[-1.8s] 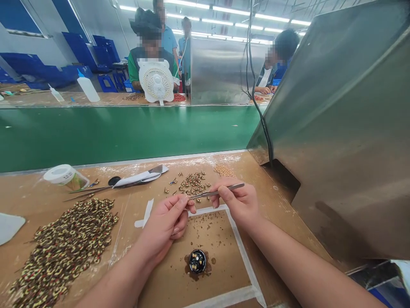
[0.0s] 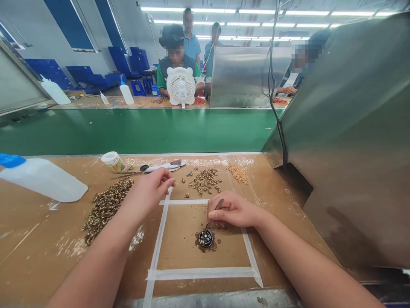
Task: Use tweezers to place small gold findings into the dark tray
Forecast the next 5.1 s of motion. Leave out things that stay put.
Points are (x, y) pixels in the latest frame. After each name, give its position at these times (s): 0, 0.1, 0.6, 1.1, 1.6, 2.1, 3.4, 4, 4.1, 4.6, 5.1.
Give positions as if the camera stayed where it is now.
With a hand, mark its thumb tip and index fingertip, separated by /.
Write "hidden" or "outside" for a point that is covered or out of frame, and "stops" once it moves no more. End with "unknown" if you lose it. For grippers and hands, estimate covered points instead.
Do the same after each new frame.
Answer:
metal tweezers: (213, 215) (214, 214) (225, 180) stops
small gold finding: (183, 181) (182, 181) (202, 184) (201, 182) (203, 184) (203, 185) (202, 182) stops
left hand: (173, 179)/(171, 184) (182, 177)/(181, 182) (204, 183)/(202, 178) (203, 180)/(201, 182) (203, 183)/(203, 181) (204, 184)/(201, 180) (203, 181)/(199, 180) (204, 182)/(197, 180) stops
right hand: (208, 217)/(213, 225) (208, 217)/(213, 226) (229, 170)/(224, 180) (229, 168)/(228, 174) (228, 167)/(224, 174) (226, 169)/(221, 177) stops

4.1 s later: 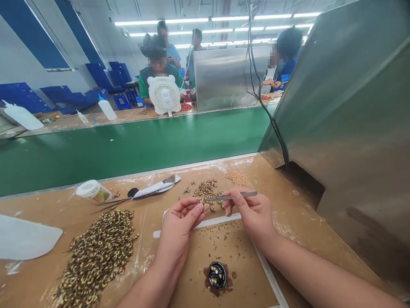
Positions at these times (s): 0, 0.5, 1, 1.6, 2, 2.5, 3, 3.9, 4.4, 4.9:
metal tweezers: (231, 197) (231, 195) (232, 196) (237, 184) (239, 175) (232, 189) (231, 185) (241, 171) (245, 189) (232, 213)
small gold finding: (202, 203) (202, 201) (202, 202) (198, 202) (184, 204) hidden hidden hidden hidden hidden
small gold finding: hidden hidden hidden hidden hidden hidden hidden (195, 201) (199, 209) (208, 211)
left hand: (206, 205)/(197, 200) (206, 204)/(196, 200) (206, 205)/(194, 200) (199, 201)/(188, 198) (184, 204)/(181, 202) (127, 204)/(126, 205) (130, 238)/(131, 239) (195, 201)/(195, 201) (199, 204)/(202, 210) (208, 208)/(208, 218)
right hand: (231, 190)/(221, 195) (232, 189)/(222, 195) (232, 188)/(223, 198) (239, 176)/(226, 181) (238, 165)/(236, 181) (228, 187)/(237, 196) (225, 189)/(234, 196) (235, 173)/(242, 184) (230, 189)/(227, 197) (220, 217)/(213, 219)

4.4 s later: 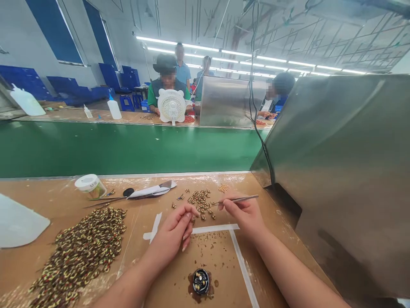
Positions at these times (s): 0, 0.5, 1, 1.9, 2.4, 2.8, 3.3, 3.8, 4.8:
metal tweezers: (236, 200) (223, 219) (231, 207) (235, 218) (235, 215) (208, 260) (203, 269) (203, 270) (224, 201)
small gold finding: (193, 214) (200, 216) (202, 224) (205, 227) (203, 223) (197, 210) (194, 209) (197, 211) (206, 224)
left hand: (194, 209)/(195, 215) (201, 214)/(200, 224) (206, 223)/(202, 228) (207, 227)/(205, 232) (207, 220)/(207, 224) (199, 210)/(199, 199) (196, 210)/(199, 201) (197, 212)/(198, 210) (207, 224)/(205, 212)
right hand: (223, 199)/(219, 206) (212, 222)/(205, 222) (222, 208)/(213, 215) (225, 227)/(213, 228) (225, 219)/(215, 225) (197, 275)/(206, 280) (192, 285)/(201, 290) (191, 286)/(202, 294) (221, 197)/(221, 206)

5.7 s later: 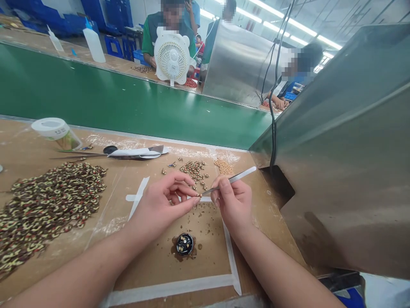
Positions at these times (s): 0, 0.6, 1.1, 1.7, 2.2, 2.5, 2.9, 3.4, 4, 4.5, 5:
metal tweezers: (228, 181) (229, 181) (229, 183) (233, 174) (218, 170) (241, 160) (236, 163) (232, 163) (217, 179) (230, 178) (232, 188)
small gold finding: (199, 196) (198, 196) (196, 194) hidden hidden hidden hidden hidden (198, 196) (194, 184) (196, 184)
left hand: (197, 198)/(192, 186) (196, 197)/(192, 189) (194, 194)/(185, 197) (199, 194)/(193, 177) (185, 175)/(184, 172) (182, 174)/(182, 172) (182, 174)/(182, 172) (181, 174)/(182, 173) (202, 192)/(202, 209) (199, 183)/(192, 193) (197, 183)/(191, 197)
right hand: (221, 177)/(213, 191) (220, 178)/(212, 193) (217, 178)/(209, 194) (220, 170)/(213, 184) (205, 170)/(208, 185) (231, 158)/(231, 171) (228, 162)/(235, 176) (225, 164)/(232, 177) (214, 173)/(206, 188) (209, 181)/(207, 174) (207, 188)/(208, 185)

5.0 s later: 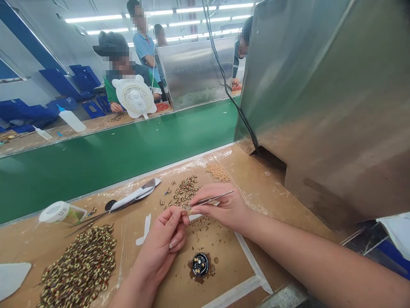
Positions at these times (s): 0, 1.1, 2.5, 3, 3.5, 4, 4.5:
metal tweezers: (211, 199) (213, 187) (214, 259) (217, 256) (206, 229) (210, 220) (210, 208)
left hand: (182, 208)/(186, 222) (136, 211)/(137, 214) (164, 220)/(161, 216) (177, 218)/(180, 208) (182, 220)/(186, 220) (181, 219)/(184, 214) (184, 218)/(190, 212)
right hand: (189, 210)/(188, 208) (198, 192)/(199, 204) (200, 265)/(205, 278) (202, 259)/(212, 276) (199, 218)/(212, 230) (199, 221)/(205, 229) (199, 210)/(207, 219)

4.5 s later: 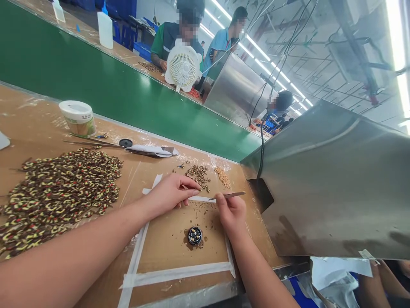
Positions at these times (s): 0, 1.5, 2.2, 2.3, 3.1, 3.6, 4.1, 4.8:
metal tweezers: (227, 196) (223, 184) (222, 184) (221, 184) (221, 186) (229, 182) (229, 179) (228, 178)
left hand: (201, 191)/(201, 190) (199, 192)/(199, 186) (199, 191)/(198, 186) (198, 191)/(198, 185) (197, 193)/(197, 187) (202, 192)/(200, 178) (195, 172)/(193, 175) (194, 173)/(194, 177)
right hand: (218, 192)/(215, 203) (215, 178)/(211, 192) (215, 179)/(210, 191) (215, 179)/(210, 191) (213, 180)/(209, 195) (221, 177)/(215, 191) (221, 173)/(217, 186) (222, 172)/(217, 183)

